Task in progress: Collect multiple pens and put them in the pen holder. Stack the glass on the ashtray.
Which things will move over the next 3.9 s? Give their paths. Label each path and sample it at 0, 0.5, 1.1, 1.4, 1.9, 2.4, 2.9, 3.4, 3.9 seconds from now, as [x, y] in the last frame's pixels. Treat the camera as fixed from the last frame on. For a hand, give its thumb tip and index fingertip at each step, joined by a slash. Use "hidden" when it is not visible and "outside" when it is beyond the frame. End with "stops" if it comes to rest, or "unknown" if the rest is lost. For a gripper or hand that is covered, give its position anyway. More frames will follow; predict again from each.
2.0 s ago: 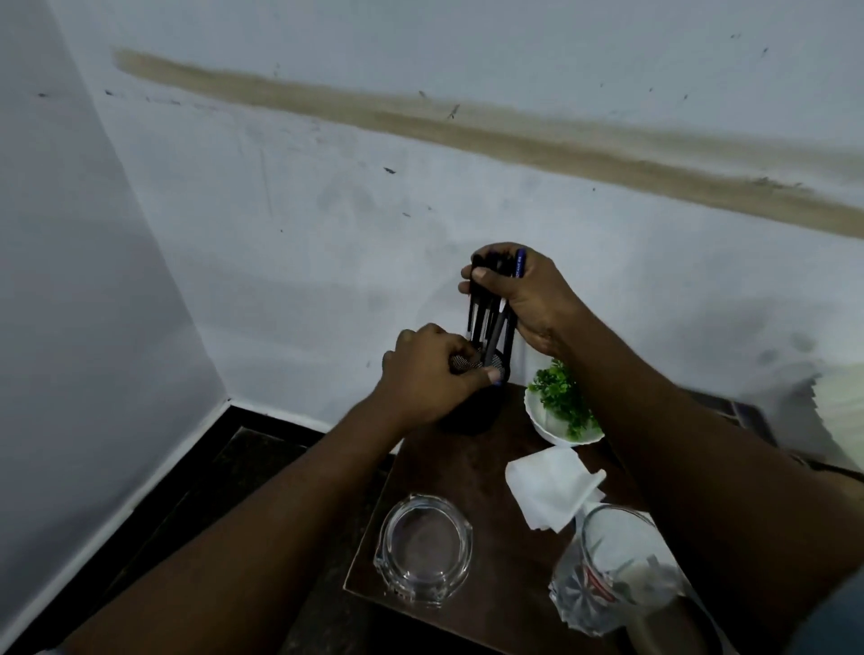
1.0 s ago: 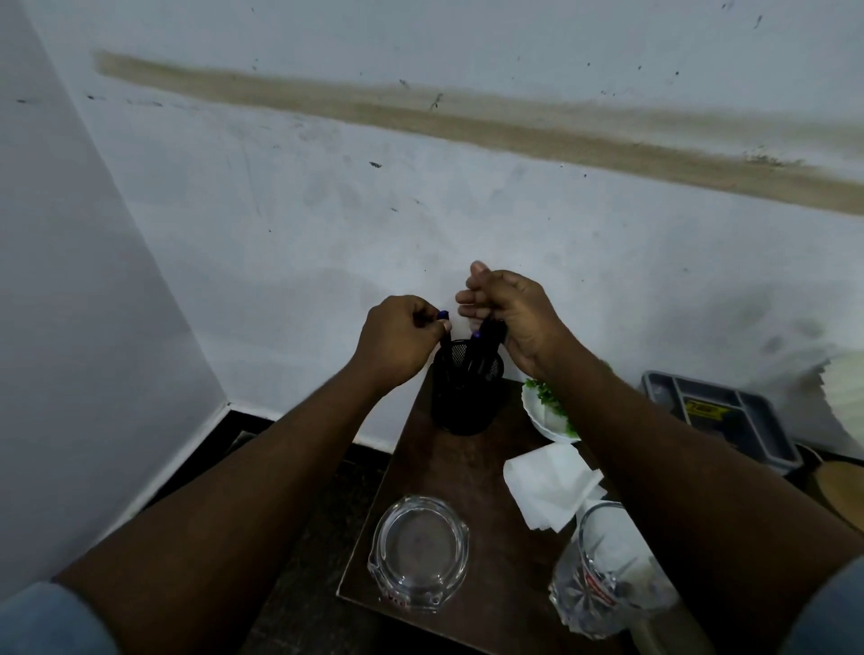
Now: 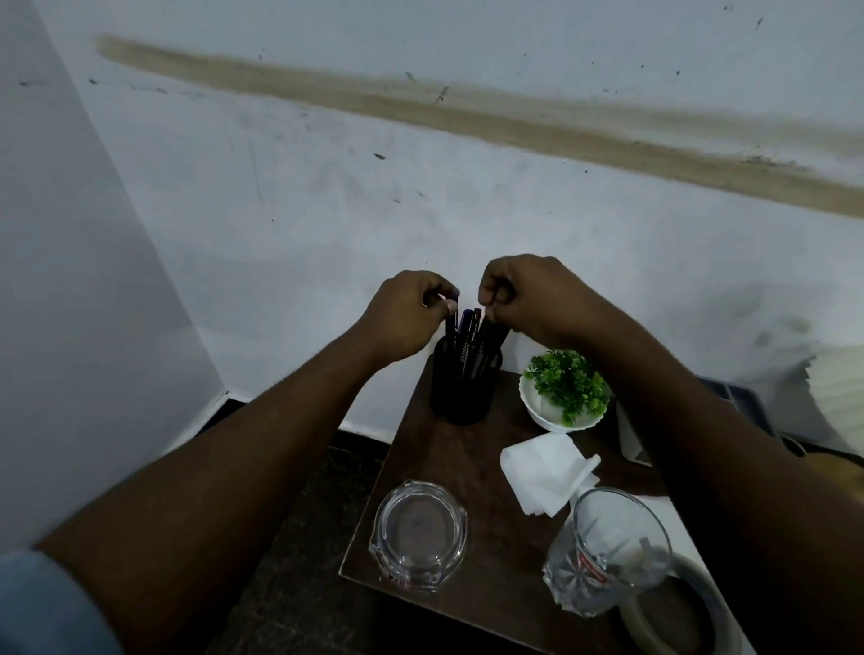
glass ashtray: [420, 535] [420, 535] [420, 535] [420, 535] [438, 521] [444, 468] [430, 503] [415, 522] [409, 534]
clear drinking glass: [605, 554] [605, 554] [605, 554] [605, 554] [580, 549] [602, 402] [514, 440] [429, 482] [409, 504]
left hand: [450, 302]/[456, 296] [459, 328]/[453, 307] [502, 380]/[484, 344] [501, 520]/[455, 454] [479, 569]/[427, 480] [419, 439]/[469, 452] [413, 456]/[419, 480] [395, 463]/[379, 498] [382, 483]/[375, 504]
right hand: [499, 311]/[484, 307] [497, 325]/[489, 312] [560, 362]/[556, 361] [594, 535]/[605, 455] [556, 576]/[558, 460] [621, 374]/[662, 339] [494, 434]/[546, 366] [398, 499]/[432, 400] [377, 527]/[396, 419]

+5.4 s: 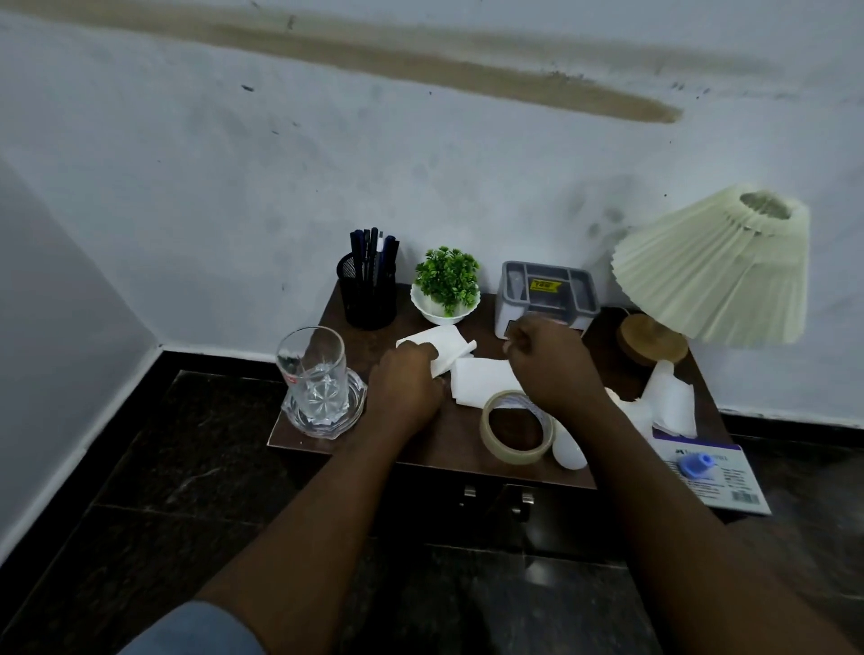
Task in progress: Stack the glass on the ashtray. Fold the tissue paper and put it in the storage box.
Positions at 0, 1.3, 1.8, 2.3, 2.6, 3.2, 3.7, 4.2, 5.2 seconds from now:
white tissue paper: [439, 347] [472, 345] [483, 340] [474, 324] [474, 329] [469, 325] [433, 289] [433, 264] [417, 267]
grey plastic storage box: [545, 297] [545, 297] [545, 297] [545, 297] [545, 297] [545, 297] [543, 299] [552, 268] [411, 415]
left hand: [435, 377]/[432, 360] [459, 331]/[458, 320] [446, 322]/[458, 303] [459, 330]/[464, 310] [461, 338]/[462, 314] [450, 334]/[450, 318] [427, 318]/[428, 306] [425, 297]/[428, 279] [393, 298]/[397, 275]
right hand: [514, 342]/[510, 340] [495, 319]/[494, 305] [528, 316]/[504, 319] [524, 293]/[506, 287] [501, 327]/[494, 315] [513, 323]/[510, 319] [565, 347]/[565, 302] [578, 321]/[566, 307] [449, 444]/[441, 449]

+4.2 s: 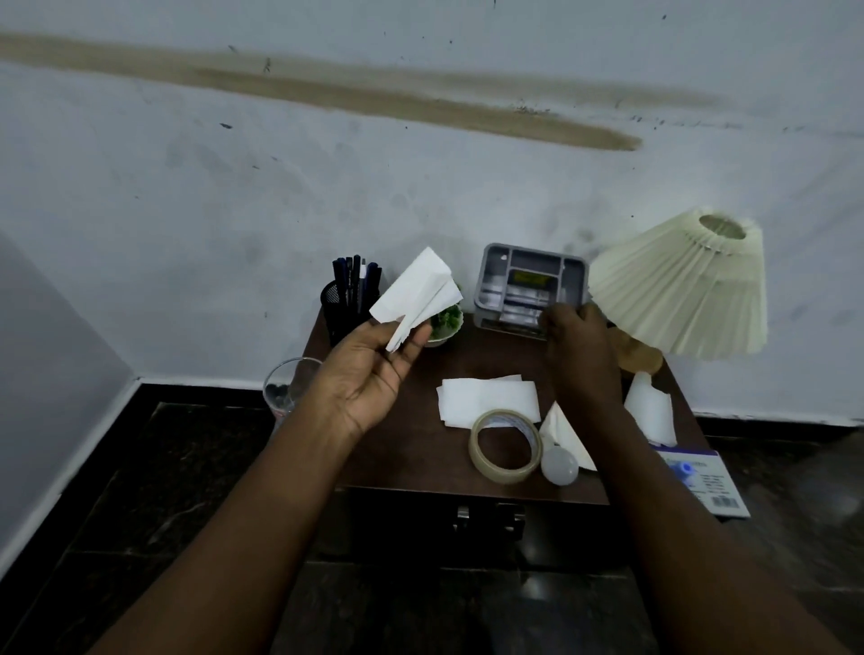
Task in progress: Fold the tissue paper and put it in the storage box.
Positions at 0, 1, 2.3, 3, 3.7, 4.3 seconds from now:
white tissue paper: [417, 293] [401, 300] [427, 363] [422, 365] [423, 389] [412, 379]
grey plastic storage box: [531, 290] [401, 441] [406, 450] stops
left hand: [411, 326]/[412, 307] [379, 329]/[382, 306] [410, 372]/[406, 341] [400, 376]/[388, 357] [405, 388]/[406, 365] [408, 379]/[397, 352]
right hand: [558, 339]/[546, 326] [440, 468]/[433, 473] [441, 354]/[440, 347] [438, 361]/[438, 349] [429, 371]/[426, 360] [423, 364]/[420, 353]

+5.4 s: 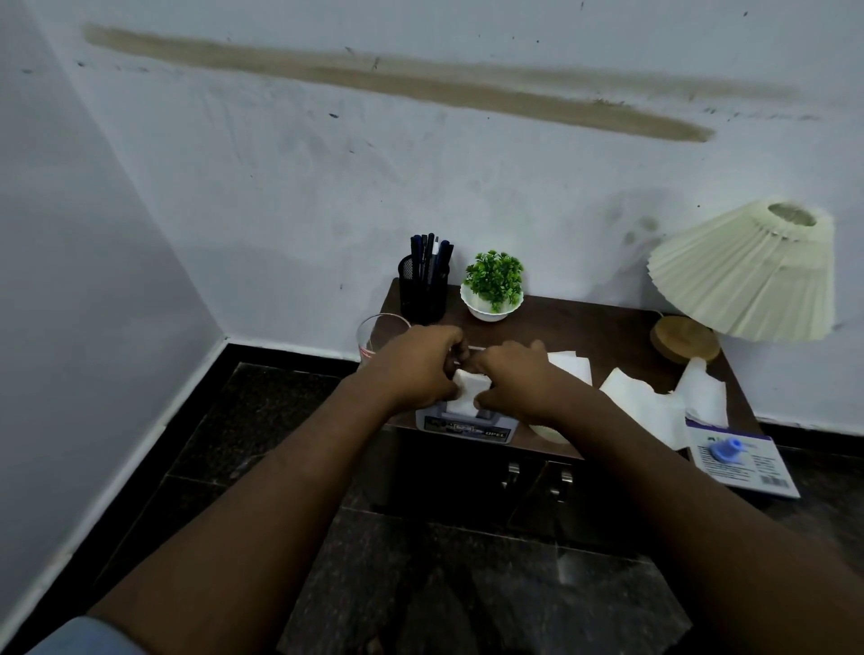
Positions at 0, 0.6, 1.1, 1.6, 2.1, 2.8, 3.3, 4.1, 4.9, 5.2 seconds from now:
white tissue paper: [570, 366] [570, 366] [570, 366] [572, 334] [536, 227] [549, 238] [579, 243] [539, 257] [504, 283] [498, 289]
left hand: [455, 391]/[462, 364] [453, 388]/[450, 380] [480, 358]/[480, 349] [476, 344]/[487, 347] [480, 264]/[501, 288] [504, 313]/[502, 303] [503, 333]/[505, 300] [462, 333]/[471, 295] [452, 342]/[455, 331] [452, 345]/[456, 330]
right hand: [477, 396]/[457, 363] [478, 372]/[490, 365] [578, 360]/[591, 352] [568, 356]/[578, 355] [513, 348]/[520, 333] [525, 293]/[522, 295] [532, 293]/[527, 290] [518, 273]/[515, 270] [491, 294]/[497, 283] [496, 338]/[491, 312]

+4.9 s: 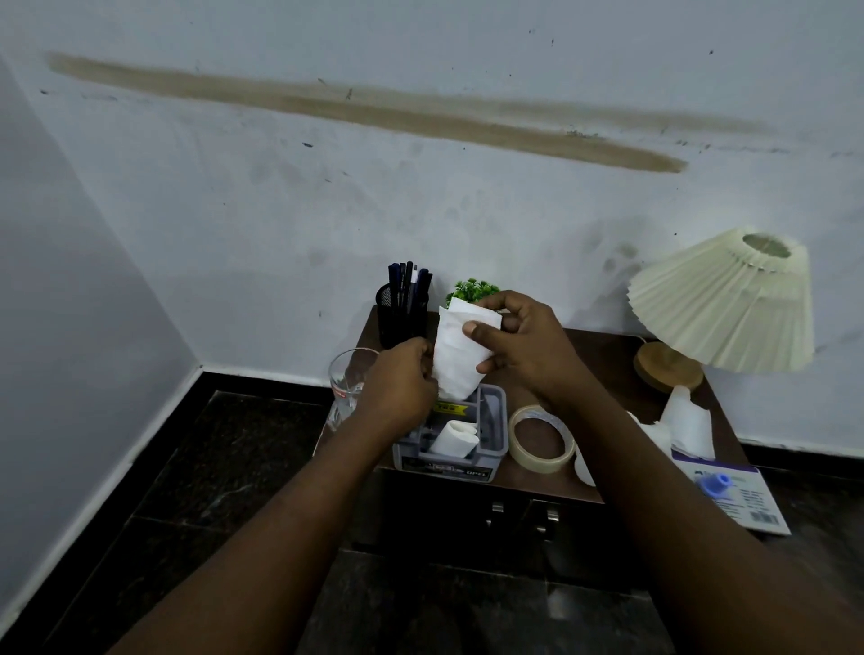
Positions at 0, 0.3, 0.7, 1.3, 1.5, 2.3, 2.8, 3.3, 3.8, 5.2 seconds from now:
white tissue paper: [463, 350] [464, 351] [453, 347] [459, 354] [458, 349] [454, 357] [455, 369] [447, 369] [451, 368] [461, 360]
white tissue paper: [652, 435] [652, 435] [652, 435] [652, 435] [652, 435] [652, 435] [652, 435] [652, 435] [652, 435] [633, 419]
left hand: [430, 377]/[433, 367] [430, 381]/[434, 364] [439, 381]/[434, 354] [431, 383]/[434, 368] [443, 382]/[438, 338] [432, 365]/[438, 331] [427, 377]/[436, 349] [433, 376]/[435, 356] [429, 376]/[432, 353] [568, 394]/[581, 391]
right hand: [468, 329]/[475, 317] [475, 373]/[470, 346] [457, 380]/[453, 360] [470, 394]/[472, 384] [456, 375]/[453, 351] [455, 378]/[463, 364] [459, 365]/[464, 364] [448, 363]/[442, 357] [459, 360]/[453, 350] [620, 438]/[618, 426]

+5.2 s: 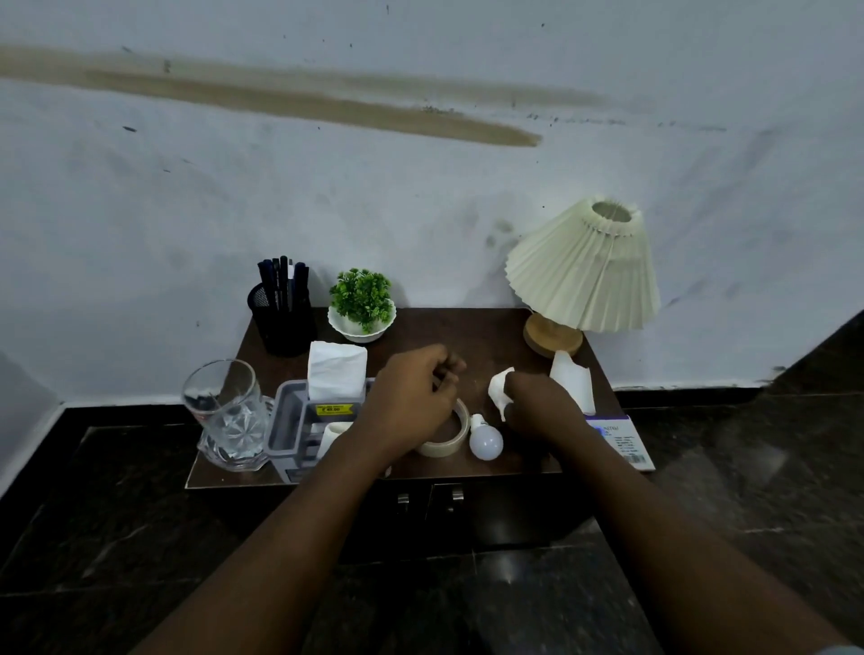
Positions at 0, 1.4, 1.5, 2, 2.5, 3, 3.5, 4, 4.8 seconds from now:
white tissue paper: [502, 392] [437, 343] [441, 340] [439, 339] [440, 339] [432, 349] [415, 341] [338, 346] [305, 392]
left hand: [450, 376]/[462, 370] [391, 330]/[414, 328] [400, 328]/[410, 321] [419, 348]/[410, 326] [416, 340]/[405, 331] [406, 342]/[405, 325] [406, 338]/[395, 317] [337, 376]/[333, 343] [334, 443]/[318, 362]
right hand: [511, 408]/[511, 396] [482, 305]/[456, 311] [484, 301]/[456, 306] [456, 339]/[444, 309] [459, 339]/[446, 311] [461, 348]/[453, 327] [458, 334]/[444, 330] [389, 328]/[382, 318] [341, 372]/[329, 369]

